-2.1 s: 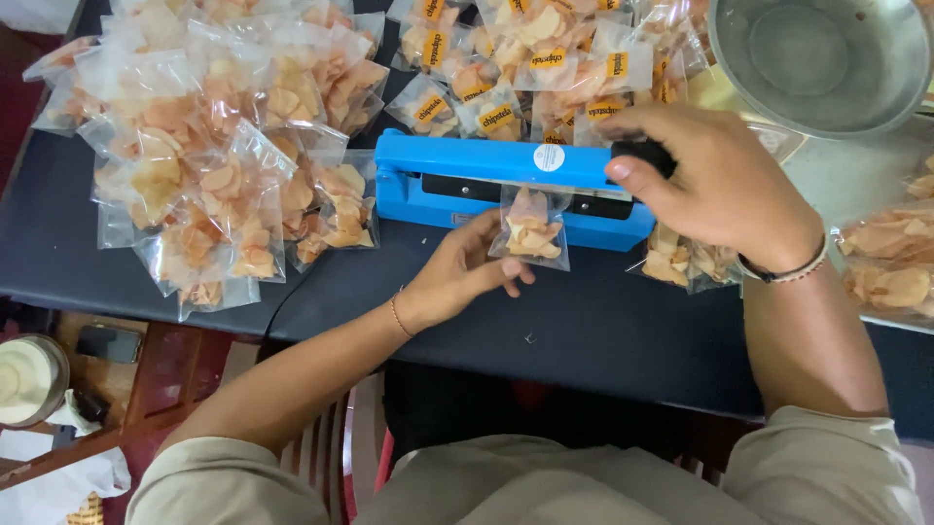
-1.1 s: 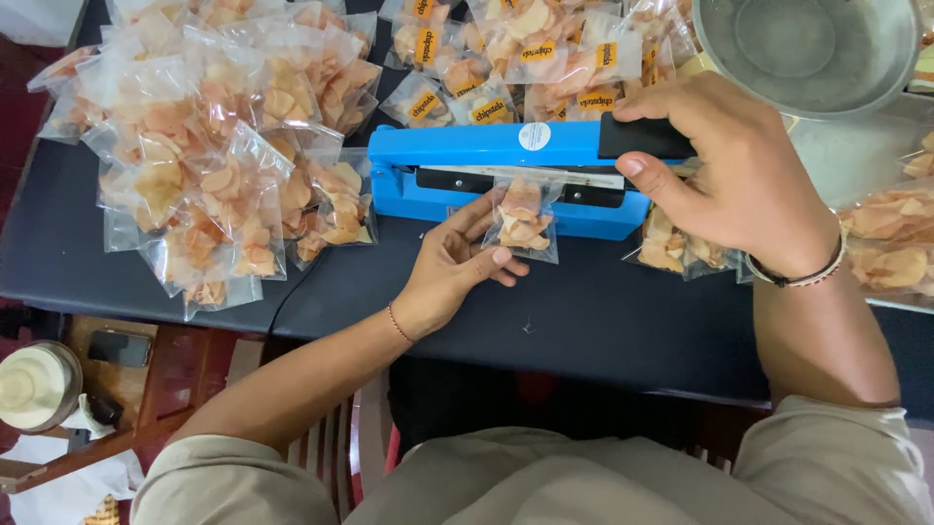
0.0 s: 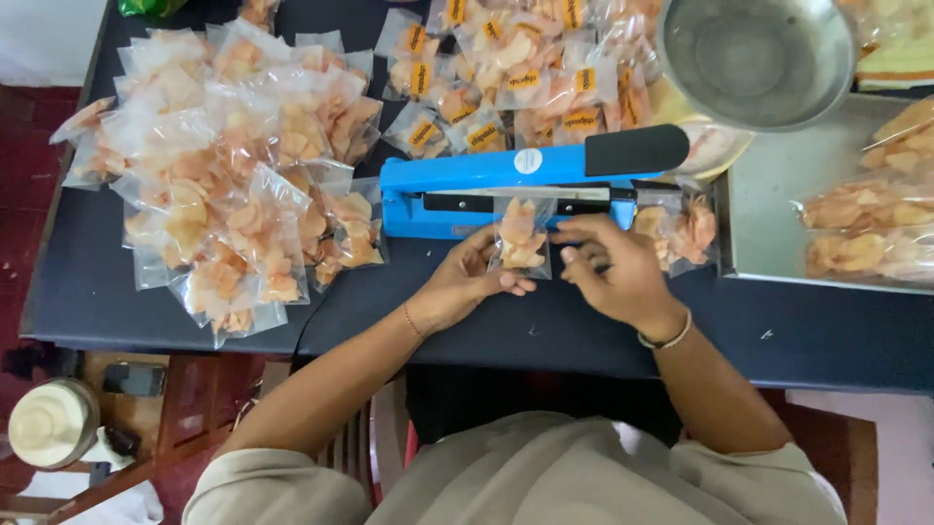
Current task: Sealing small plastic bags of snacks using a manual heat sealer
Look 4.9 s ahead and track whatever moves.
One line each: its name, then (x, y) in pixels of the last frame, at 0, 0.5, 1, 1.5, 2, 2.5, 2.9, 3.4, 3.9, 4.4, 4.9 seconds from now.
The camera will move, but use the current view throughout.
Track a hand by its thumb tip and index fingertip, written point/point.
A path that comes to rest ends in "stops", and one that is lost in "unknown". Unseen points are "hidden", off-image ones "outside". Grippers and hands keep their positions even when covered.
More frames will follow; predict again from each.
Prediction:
right hand: (569, 249)/(562, 225) (575, 237)/(561, 207) (578, 240)/(565, 207) (565, 245)/(558, 203) (562, 250)/(556, 198) (567, 248)/(555, 200) (557, 252)/(549, 202) (553, 255)/(547, 204) (557, 253)/(547, 200) (555, 251)/(548, 197) (552, 246)/(544, 204)

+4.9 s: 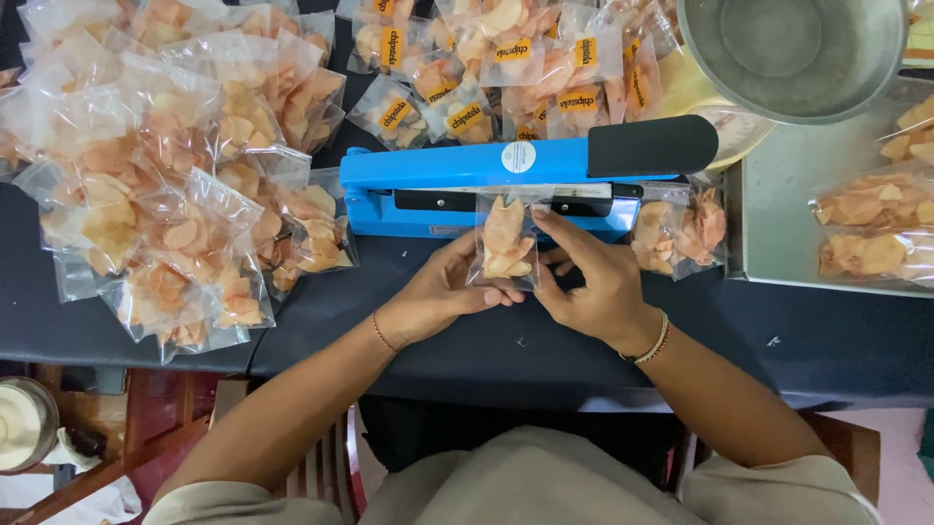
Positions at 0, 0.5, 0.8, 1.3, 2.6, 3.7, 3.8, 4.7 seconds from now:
small clear bag of chips: (506, 241) (499, 244) (494, 244) (491, 251) (515, 304) stops
left hand: (502, 298)/(517, 231) (501, 292)/(515, 252) (495, 281)/(514, 246) (483, 262)/(511, 247) (510, 280)/(517, 269) (502, 271)/(503, 268) (502, 271)/(505, 266) (511, 288)/(506, 265)
right hand: (544, 255)/(536, 208) (535, 269)/(527, 222) (529, 273)/(521, 223) (529, 288)/(517, 244) (532, 269)/(527, 276) (545, 261)/(541, 263) (543, 263)/(541, 260) (536, 268)/(535, 265)

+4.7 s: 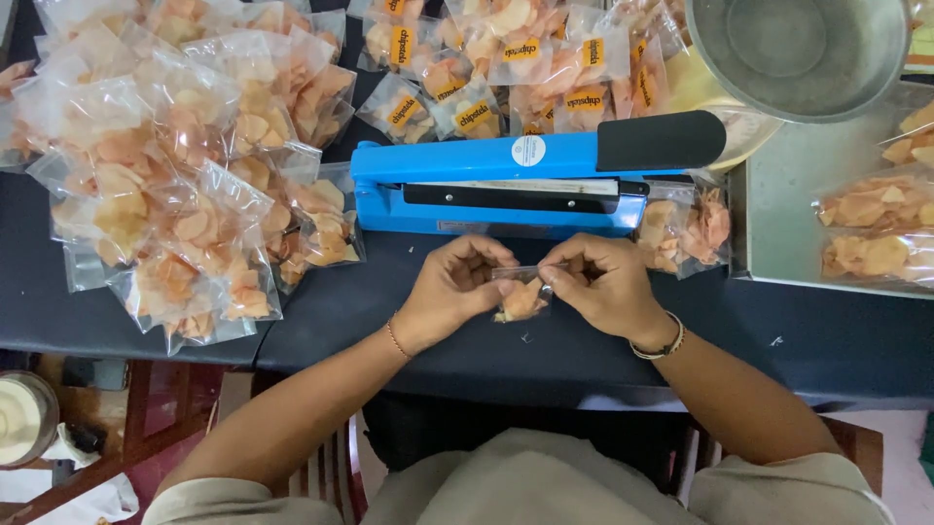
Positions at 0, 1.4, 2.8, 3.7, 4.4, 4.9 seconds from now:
small clear bag of chips: (520, 295) (721, 233) (708, 221) stops
small clear bag of chips: hidden hidden outside (922, 161) (509, 272) (518, 279)
left hand: (517, 283)/(513, 261) (502, 264)/(507, 246) (488, 256)/(505, 239) (499, 262)/(510, 244) (517, 287)/(524, 259) (525, 301)/(523, 264)
right hand: (542, 263)/(541, 261) (756, 184)/(760, 182) (833, 165)/(869, 171) (927, 197)/outside (519, 305)/(546, 269) (546, 259)/(539, 275)

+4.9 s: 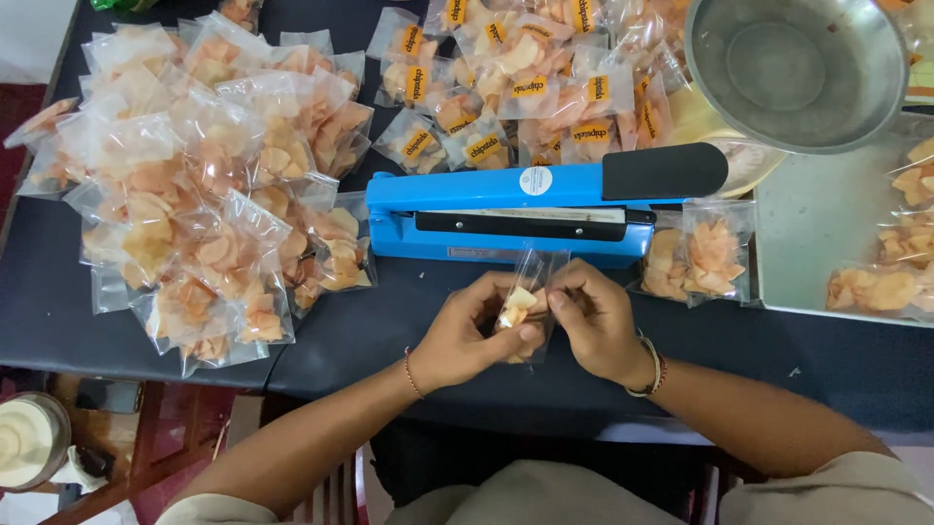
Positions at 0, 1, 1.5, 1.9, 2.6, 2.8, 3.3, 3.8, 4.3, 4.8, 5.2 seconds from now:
small clear bag of chips: (527, 306) (521, 305) (513, 305) (522, 303) (534, 316) (531, 311) (526, 307) (521, 310) (529, 291) (523, 294) (519, 288)
left hand: (533, 329)/(532, 292) (500, 282)/(503, 274) (499, 280)/(503, 281) (496, 283)/(504, 288) (517, 306)/(512, 291) (511, 296)/(514, 286) (503, 284)/(509, 274) (501, 284)/(507, 279) (516, 301)/(495, 252) (518, 296)/(516, 270) (507, 280)/(502, 245)
right hand: (554, 287)/(547, 303) (546, 290)/(544, 307) (548, 287)/(548, 293) (559, 284)/(564, 299) (561, 296)/(569, 311) (563, 287)/(568, 291) (550, 288)/(554, 265) (548, 281)/(548, 278) (563, 269)/(568, 265) (566, 265)/(581, 260) (565, 268)/(561, 251)

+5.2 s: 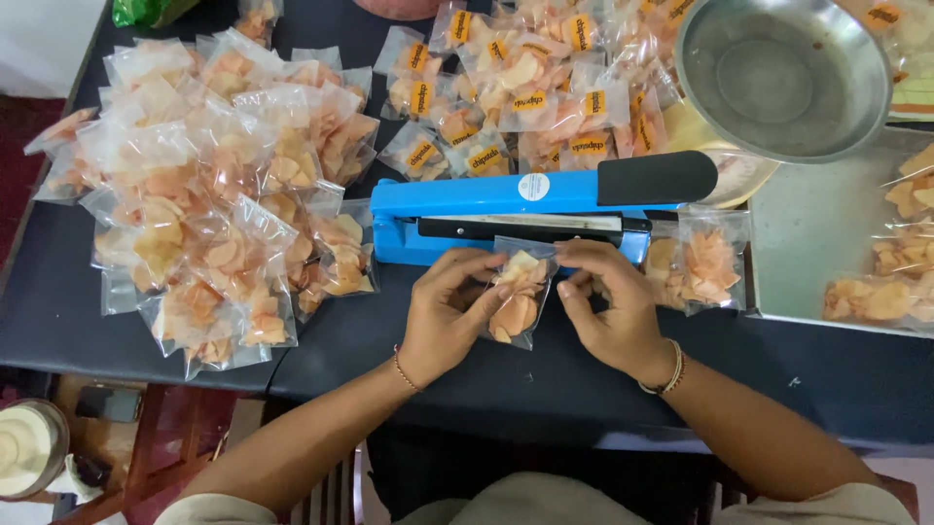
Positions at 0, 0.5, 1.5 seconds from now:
small clear bag of chips: (518, 293) (523, 278) (524, 274)
left hand: (506, 285)/(501, 251) (516, 286)/(498, 236) (518, 273)/(503, 229)
right hand: (563, 274)/(559, 257) (576, 313)/(575, 301) (579, 188)/(605, 183)

